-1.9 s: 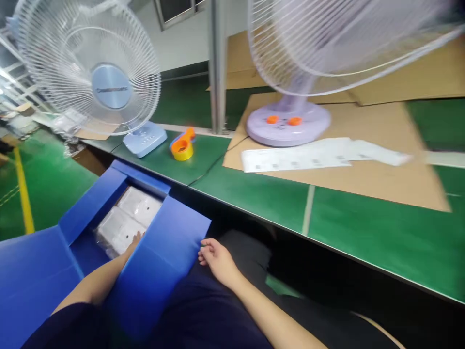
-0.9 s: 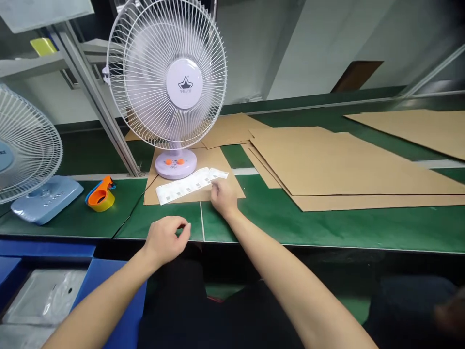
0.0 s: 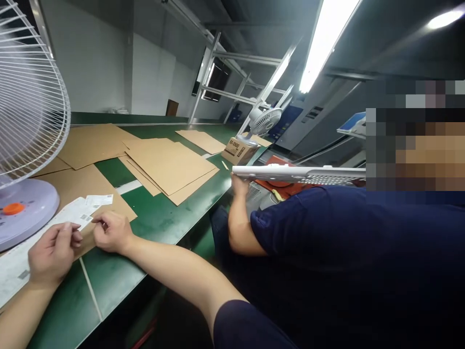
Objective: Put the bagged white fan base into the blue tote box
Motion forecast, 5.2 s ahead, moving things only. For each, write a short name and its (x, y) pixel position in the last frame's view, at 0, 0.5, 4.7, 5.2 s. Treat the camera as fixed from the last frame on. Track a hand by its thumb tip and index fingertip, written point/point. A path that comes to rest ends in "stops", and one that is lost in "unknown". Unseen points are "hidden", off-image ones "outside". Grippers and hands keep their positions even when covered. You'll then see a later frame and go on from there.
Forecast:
right hand: (96, 226)/(91, 223) (70, 216)/(61, 219) unknown

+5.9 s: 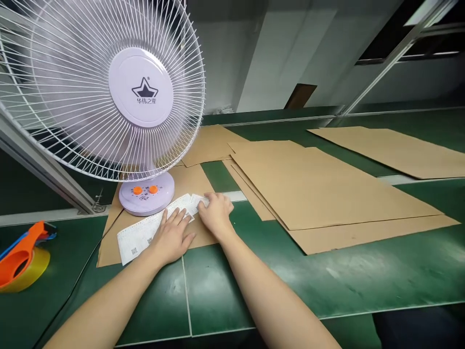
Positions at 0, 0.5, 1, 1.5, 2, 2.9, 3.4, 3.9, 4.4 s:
right hand: (203, 202)/(204, 195) (202, 205)/(202, 199) (195, 203)/(193, 200) (181, 212)/(178, 214) (176, 217)/(173, 219) stops

